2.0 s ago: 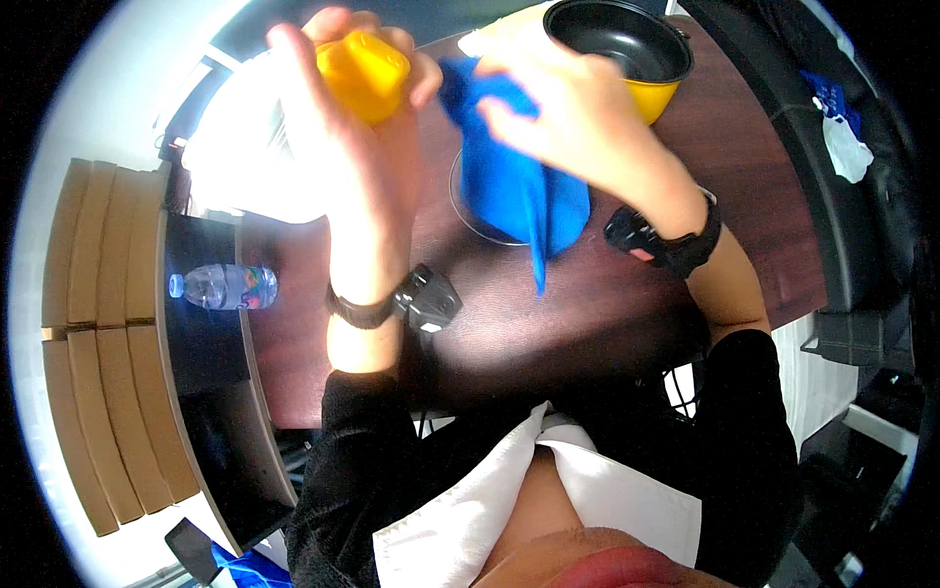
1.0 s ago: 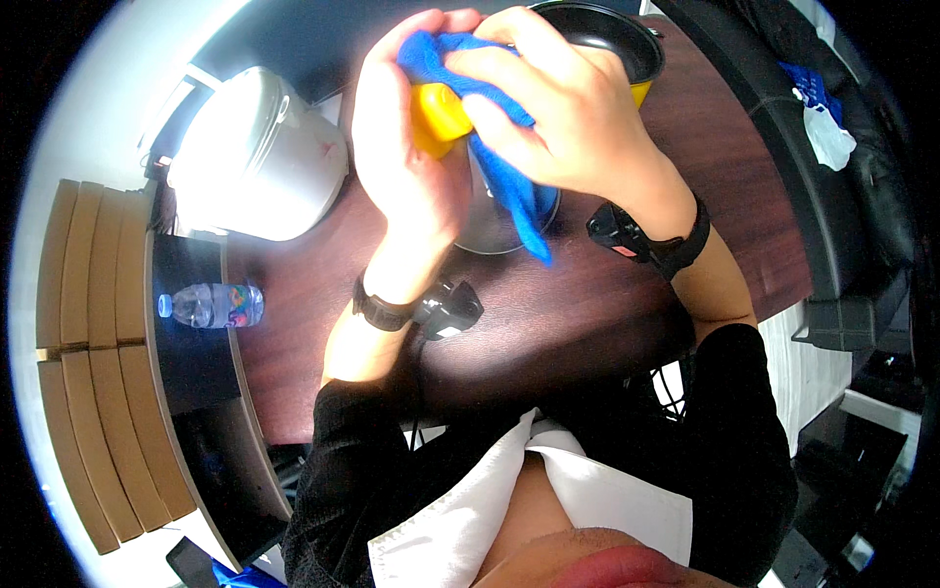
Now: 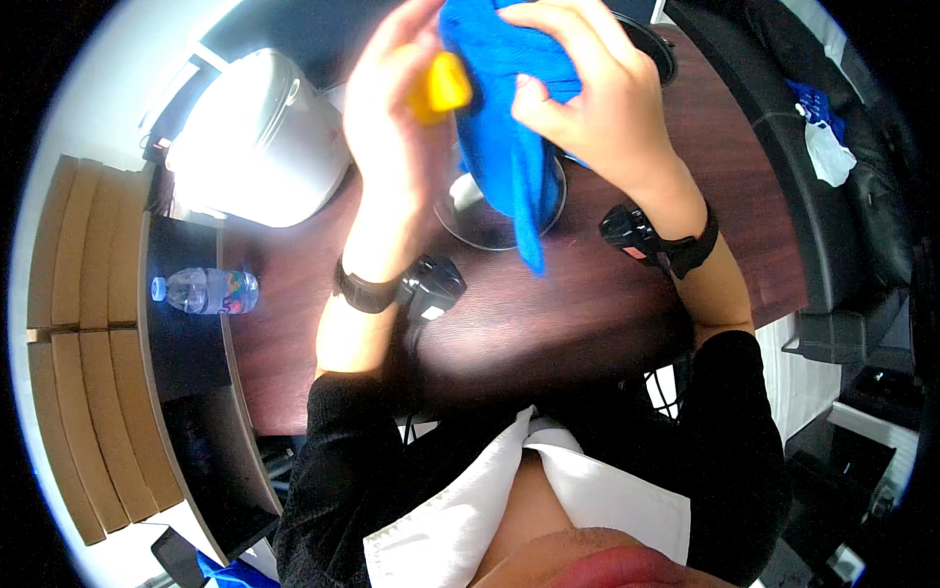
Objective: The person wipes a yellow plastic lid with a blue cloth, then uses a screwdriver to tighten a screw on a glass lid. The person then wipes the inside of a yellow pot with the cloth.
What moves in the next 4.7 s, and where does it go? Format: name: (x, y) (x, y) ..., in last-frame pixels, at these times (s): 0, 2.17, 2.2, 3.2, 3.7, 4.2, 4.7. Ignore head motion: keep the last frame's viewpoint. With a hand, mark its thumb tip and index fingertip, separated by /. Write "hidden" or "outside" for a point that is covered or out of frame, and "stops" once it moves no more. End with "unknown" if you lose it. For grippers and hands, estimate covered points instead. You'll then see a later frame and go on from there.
yellow plastic lid knob: (441, 85) (303, 90) (298, 94) hidden hidden (435, 211) (435, 211)
blue cloth: (504, 118) (474, 164) (480, 146) (748, 149) (689, 162) (701, 157) (701, 157)
small screw with washer: hidden hidden hidden (503, 200) (495, 176) (487, 150) (489, 144)
left hand: (409, 23)/outside (252, 111)/(258, 61) (249, 113)/(256, 64) (496, 207)/(476, 192) (493, 201)/(484, 192) (479, 159)/(480, 154) (485, 157)/(486, 143)
right hand: (524, 77)/(508, 14) (477, 141)/(441, 104) (503, 118)/(471, 75) (765, 109)/(769, 79) (678, 155)/(681, 124) (494, 147)/(494, 155) (490, 144)/(485, 143)

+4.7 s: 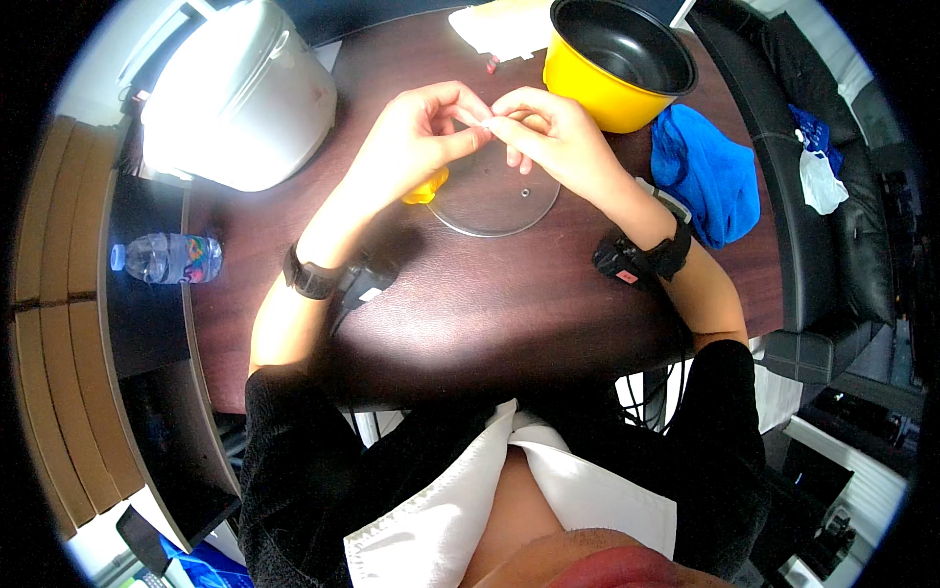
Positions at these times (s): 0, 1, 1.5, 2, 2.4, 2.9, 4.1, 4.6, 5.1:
round glass lid: (492, 173) (492, 173) (486, 172) (487, 180) (490, 210) (484, 196) (480, 190) (479, 160) (478, 159)
small screw with washer: (488, 123) (496, 127) (544, 113) (518, 169) hidden hidden (497, 196) (488, 182) (475, 150)
left hand: (484, 137)/(486, 122) (480, 134)/(474, 130) (487, 245)/(490, 194) (460, 232)/(480, 202) (461, 217)/(470, 201) (470, 196)/(467, 180) (474, 173)/(467, 163) (460, 135)/(453, 136) (405, 66)/(414, 69)
right hand: (491, 124)/(485, 122) (502, 122)/(492, 134) (552, 110)/(539, 114) (521, 170)/(525, 165) (499, 198)/(495, 186) (488, 198)/(491, 183) (516, 167)/(499, 177) (529, 178)/(493, 168) (517, 132)/(487, 138)

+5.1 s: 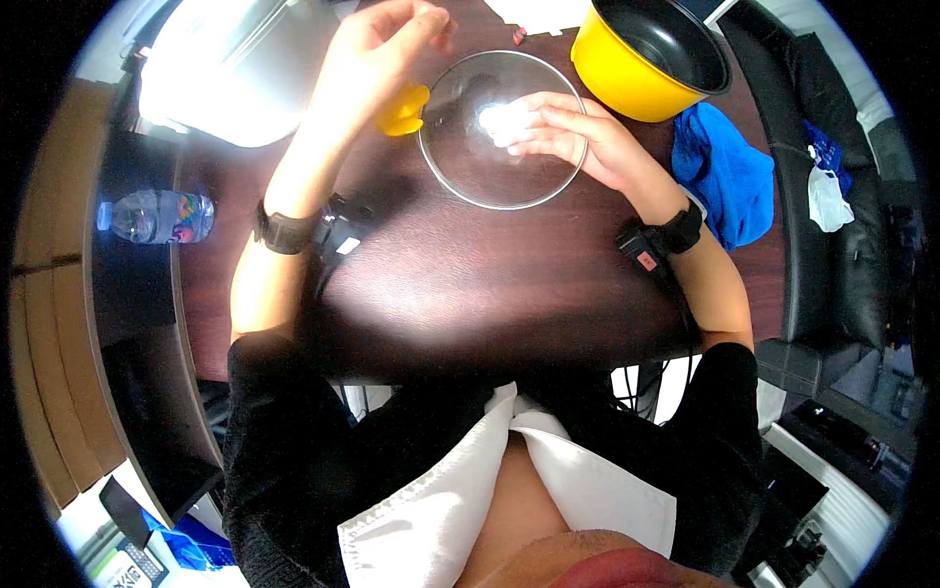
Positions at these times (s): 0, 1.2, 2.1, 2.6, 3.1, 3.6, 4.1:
yellow plastic lid knob: (404, 110) (410, 153) (502, 74) (510, 71) stops
round glass lid: (502, 129) (504, 117) (543, 63) (534, 59) (538, 59) (538, 56) (508, 70)
small screw with washer: (496, 121) (497, 109) (515, 65) hidden hidden hidden hidden
left hand: (436, 24)/(444, 28) (404, 145)/(399, 124) (461, 83)/(468, 66) (467, 80)/(469, 67) (469, 90)/(466, 65) unknown
right hand: (544, 107)/(510, 110) (546, 93)/(510, 94) (536, 91)/(528, 67) (529, 123)/(538, 73) (531, 129)/(544, 75) (533, 129)/(551, 72) (520, 139)/(528, 83)

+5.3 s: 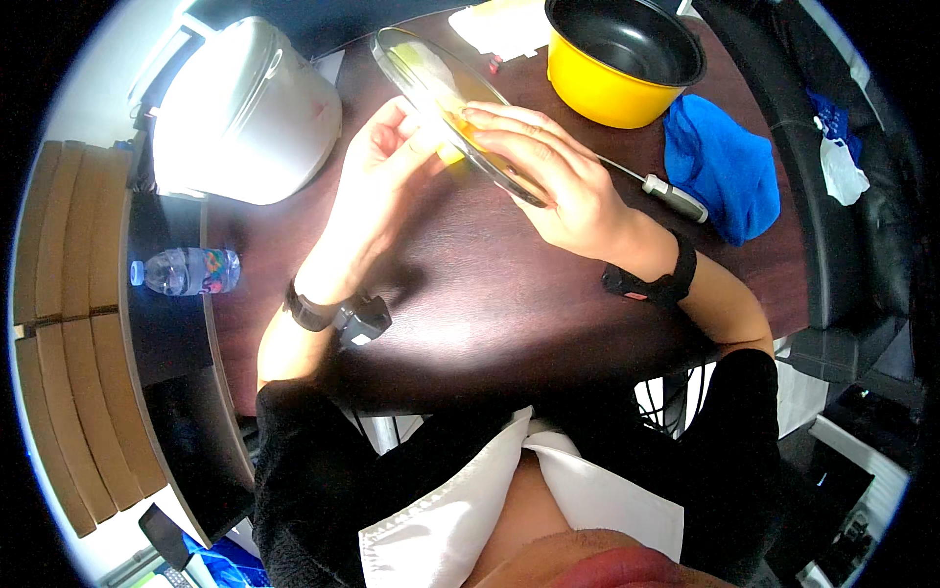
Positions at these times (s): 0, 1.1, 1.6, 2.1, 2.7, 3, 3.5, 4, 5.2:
yellow plastic lid knob: (452, 132) (454, 129) (463, 111) (468, 114) (460, 121) (461, 122) (466, 122) (461, 119) (464, 114)
round glass lid: (460, 118) (486, 105) (494, 100) (494, 103) (490, 104) (485, 112) (490, 111) (488, 107) (493, 97)
left hand: (432, 129)/(441, 100) (451, 149)/(441, 115) (456, 140)/(455, 102) (447, 144)/(454, 104) (445, 142)/(454, 114) (450, 160)/(470, 136) (448, 146)/(448, 114) (445, 132)/(428, 133) (436, 129)/(434, 105)
right hand: (492, 180)/(475, 132) (508, 167)/(490, 109) (519, 138)/(498, 91) (522, 136)/(498, 93) (512, 144)/(492, 93) stops

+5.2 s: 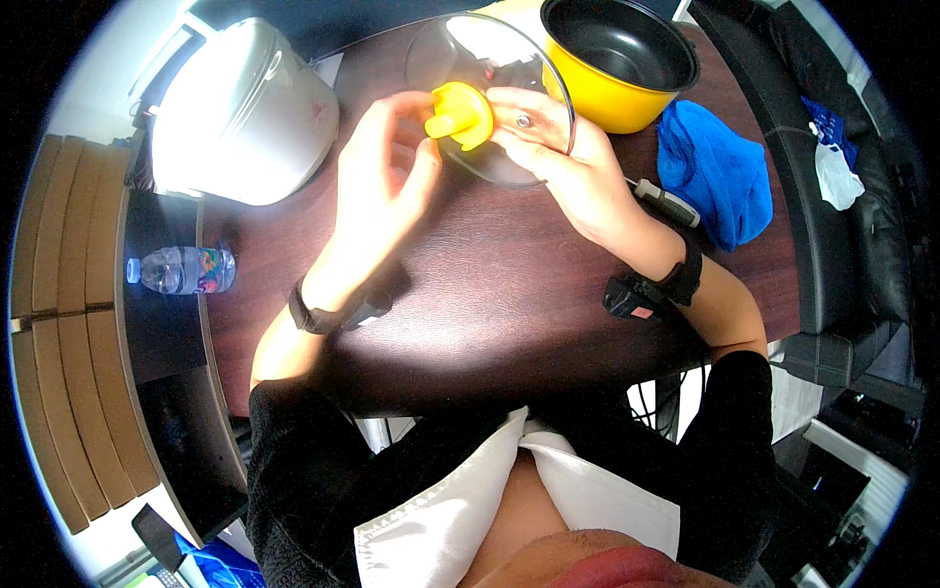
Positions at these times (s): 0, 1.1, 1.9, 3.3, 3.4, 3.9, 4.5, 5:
yellow plastic lid knob: (460, 116) (444, 126) (455, 123) (397, 129) stops
round glass lid: (489, 100) (451, 129) (458, 126) (398, 129) stops
gray-handled screwdriver: (645, 190) (645, 190) (645, 190) (562, 153) (554, 150) (474, 156) (470, 150) (467, 152)
left hand: (433, 131)/(431, 107) (415, 125)/(461, 169) (386, 138)/(452, 104) (372, 169)/(388, 117) (373, 168)/(389, 116) (365, 168)/(376, 117) stops
right hand: (508, 143)/(490, 96) (502, 179)/(465, 147) (496, 180)/(462, 153) (576, 164)/(566, 154) (562, 165)/(553, 152) (504, 168)/(492, 137) stops

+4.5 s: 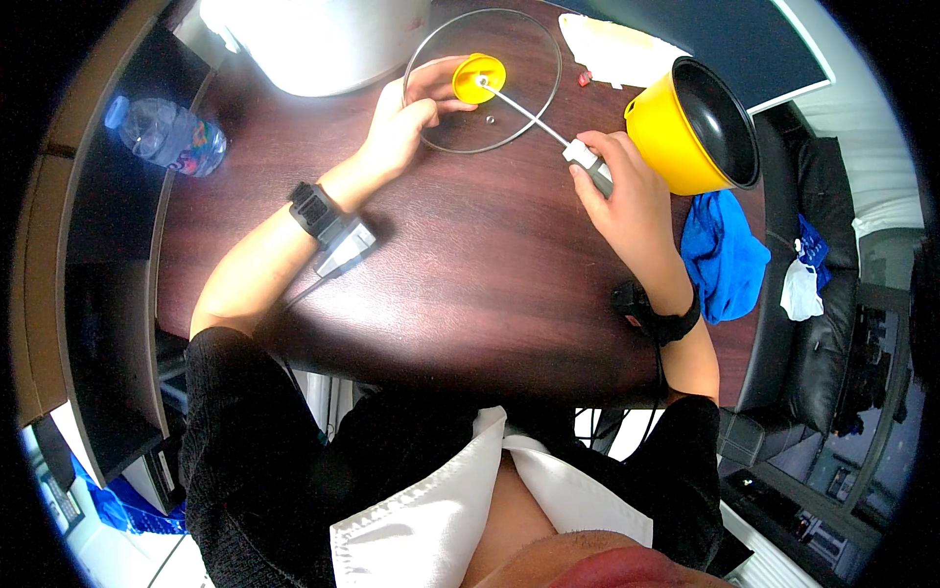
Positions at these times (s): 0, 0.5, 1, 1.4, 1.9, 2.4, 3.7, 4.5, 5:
yellow plastic lid knob: (479, 79) (481, 81) (482, 80) (482, 81) (486, 89) (495, 97) stops
round glass lid: (482, 81) (484, 82) (485, 82) (485, 82) (489, 90) (500, 97) stops
small screw with washer: (482, 81) (483, 84) (483, 83) (485, 84) (489, 90) (500, 97) stops
gray-handled screwdriver: (571, 148) (569, 149) (571, 149) (577, 147) (577, 154) (545, 190) (554, 137) (548, 156) (546, 134)
left hand: (432, 109)/(466, 59) (433, 110)/(468, 60) (432, 107)/(465, 61) (435, 109)/(466, 65) (438, 112)/(472, 71) (453, 114)/(484, 79) (449, 118)/(482, 81) stops
right hand: (576, 169)/(584, 145) (577, 172)/(584, 143) (586, 172)/(585, 138) (592, 173)/(589, 138) (588, 174)/(595, 148) (559, 187)/(538, 192) (571, 142)/(588, 151) (553, 160)/(555, 174) (559, 139)/(567, 143)

